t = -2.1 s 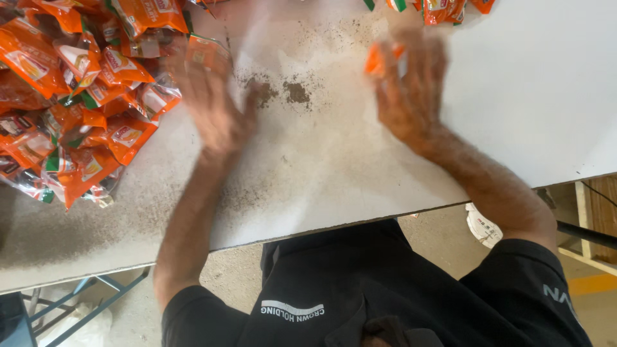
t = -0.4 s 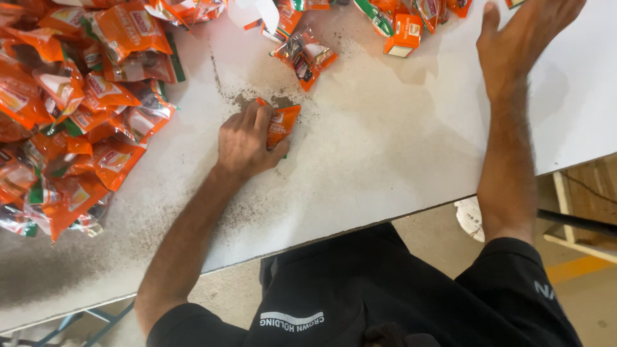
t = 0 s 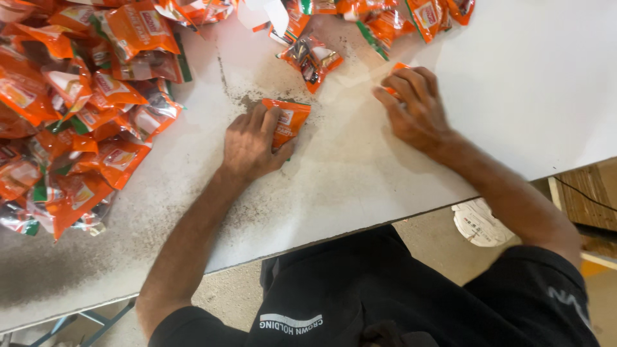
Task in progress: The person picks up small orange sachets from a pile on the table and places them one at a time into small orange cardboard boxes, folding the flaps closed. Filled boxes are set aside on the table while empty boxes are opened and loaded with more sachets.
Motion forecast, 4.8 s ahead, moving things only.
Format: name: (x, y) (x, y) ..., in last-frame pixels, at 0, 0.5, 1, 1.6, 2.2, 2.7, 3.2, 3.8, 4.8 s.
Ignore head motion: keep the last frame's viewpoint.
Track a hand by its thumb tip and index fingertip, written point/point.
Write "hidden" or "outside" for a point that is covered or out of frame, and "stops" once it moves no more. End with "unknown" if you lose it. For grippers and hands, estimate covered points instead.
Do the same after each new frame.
small orange cardboard box: (280, 17) (280, 17) (296, 73) (311, 122) (305, 122) (295, 123) (303, 126) (310, 124) (468, 51)
orange sachet: (286, 120) (270, 103) (257, 93) (278, 146) (299, 122) hidden hidden hidden hidden
orange sachet: (310, 62) (310, 62) (310, 62) (310, 62) (310, 62) (310, 62) (310, 62) (310, 62) (325, 55)
left hand: (289, 142)/(278, 113) (274, 125)/(265, 108) (265, 113)/(244, 78) (286, 150)/(282, 145) (303, 129)/(297, 118) (290, 121)/(291, 112) (294, 133)/(298, 112) (308, 153)/(297, 135) (307, 67)/(333, 37)
right hand: (392, 93)/(386, 79) (319, 48)/(321, 15) unknown

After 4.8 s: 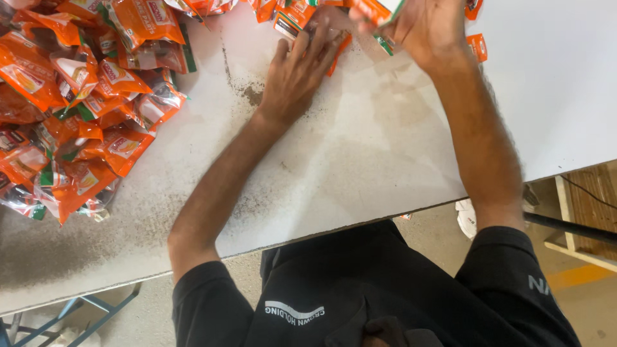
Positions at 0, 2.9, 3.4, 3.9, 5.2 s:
orange sachet: (330, 48) (292, 101) (295, 101) (287, 109) (321, 164)
small orange cardboard box: hidden hidden hidden outside (332, 130)
left hand: (312, 60)/(338, 30) (290, 115)/(290, 81) (291, 115)/(291, 80) (302, 114)/(275, 64) (317, 174)/(314, 168)

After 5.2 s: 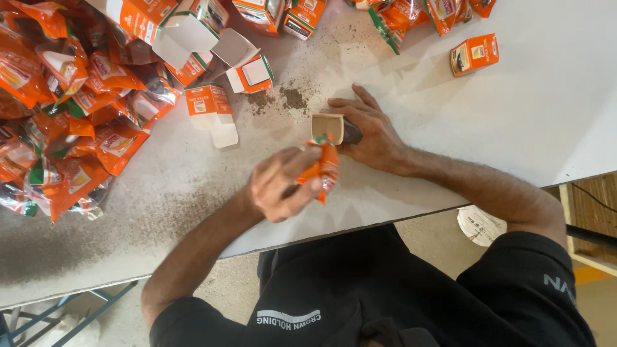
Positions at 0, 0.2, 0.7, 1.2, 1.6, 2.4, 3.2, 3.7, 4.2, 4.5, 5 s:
orange sachet: (321, 168) (332, 138) (328, 125) (322, 125) (320, 126) hidden hidden hidden hidden hidden hidden
small orange cardboard box: (334, 129) (337, 127) (332, 125) (329, 124) (325, 124) (330, 131) (373, 91) (427, 62) stops
small orange cardboard box: (209, 108) (209, 108) (209, 108) (209, 108) (209, 108) (209, 108) (208, 105) (339, 136) (349, 128) (344, 131) (337, 129)
orange sachet: hidden hidden hidden hidden hidden hidden hidden hidden hidden (323, 149) (327, 133)
left hand: (316, 177)/(313, 172) (323, 148)/(327, 136) (327, 129)/(323, 122) (327, 132)/(328, 122) (322, 118)/(316, 115) (323, 143)/(327, 120) (274, 139)/(234, 120) (322, 125)/(339, 108) (344, 33)/(380, 7) (321, 158)/(305, 154) (340, 148)/(337, 127)
right hand: (332, 148)/(329, 115) (331, 145)/(325, 107) (329, 152)/(326, 110) (328, 151)/(329, 111) (329, 148)/(336, 102) (332, 148)/(341, 121) (346, 119)/(349, 89) (339, 153)/(331, 115) (344, 148)/(340, 109) (340, 151)/(341, 116) (335, 153)/(335, 113)

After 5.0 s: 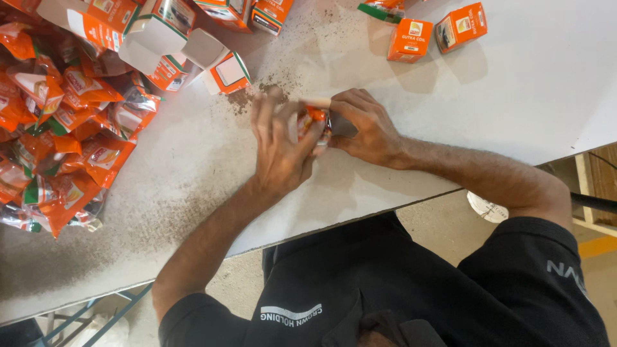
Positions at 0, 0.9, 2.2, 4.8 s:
small orange cardboard box: (323, 120) (316, 117) (324, 118) (515, 11)
left hand: (327, 139)/(320, 117) (310, 125)/(310, 103) (313, 116)/(318, 101) (372, 37)/(385, 2)
right hand: (326, 144)/(320, 103) (323, 142)/(323, 99) (321, 135)/(336, 102) (407, 79)/(427, 39)

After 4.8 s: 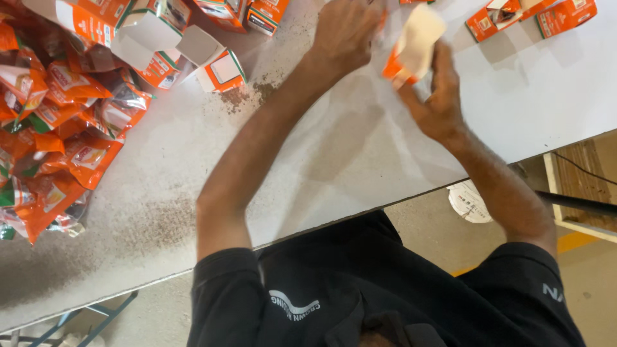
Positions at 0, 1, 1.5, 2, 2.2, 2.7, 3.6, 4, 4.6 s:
small orange cardboard box: (410, 53) (315, 115) (305, 113) (307, 112) (311, 116) (316, 115) (386, 9) stops
orange sachet: (377, 19) (306, 116) (297, 112) hidden hidden hidden hidden hidden hidden
small orange cardboard box: (223, 72) (223, 72) (223, 72) (223, 72) (223, 72) (223, 72) (313, 114) (308, 117) (313, 116)
orange sachet: (125, 110) (125, 110) (125, 110) (125, 110) (125, 110) (125, 110) (125, 110) (183, 107) (306, 119)
left hand: (360, 42)/(373, 10) (310, 120)/(307, 107) (300, 108)/(299, 103) (297, 110)/(300, 98) (308, 135)/(312, 111) (313, 140)/(303, 128) (241, 120)/(243, 103) (185, 120)/(181, 93) (312, 136)/(307, 113)
right hand: (395, 81)/(413, 45) (310, 142)/(309, 105) (314, 136)/(311, 106) (313, 134)/(315, 111) (317, 131)/(326, 103) (314, 133)/(326, 99) (319, 130)/(311, 90) (311, 137)/(304, 99) (312, 141)/(308, 103)

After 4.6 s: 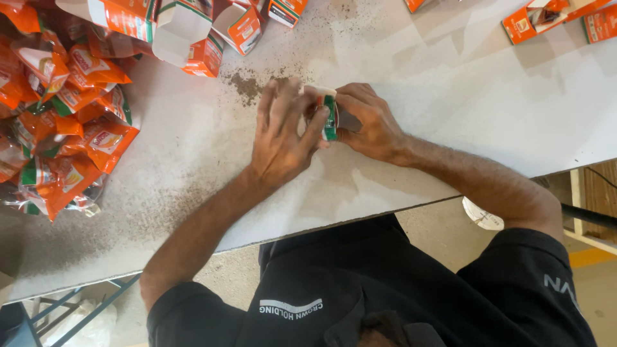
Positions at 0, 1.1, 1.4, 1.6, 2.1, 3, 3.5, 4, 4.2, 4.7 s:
small orange cardboard box: hidden hidden hidden hidden (370, 65) (381, 74) (379, 41) hidden hidden hidden
small orange cardboard box: hidden hidden hidden hidden (268, 30) (268, 30) (313, 9) hidden hidden hidden
small orange cardboard box: hidden hidden hidden hidden hidden (199, 156) (199, 156) (199, 156) (199, 156) (151, 150)
small orange cardboard box: hidden hidden hidden hidden hidden hidden hidden hidden (508, 53) (325, 57)
left hand: (328, 133)/(324, 109) (310, 109)/(314, 95) (321, 130)/(321, 113) (321, 126)/(318, 117) (331, 154)/(315, 132) (361, 161)/(384, 143) (347, 82)/(354, 33) (436, 65)/outside (343, 128)/(353, 102) (226, 87)/(211, 53)
right hand: (327, 138)/(326, 99) (326, 132)/(334, 113) (331, 128)/(343, 93) (330, 128)/(344, 93) (328, 132)/(334, 96) (385, 125)/(392, 86) (381, 85)/(401, 39) (468, 8)/outside (484, 75)/(546, 33) (324, 84)/(335, 30)

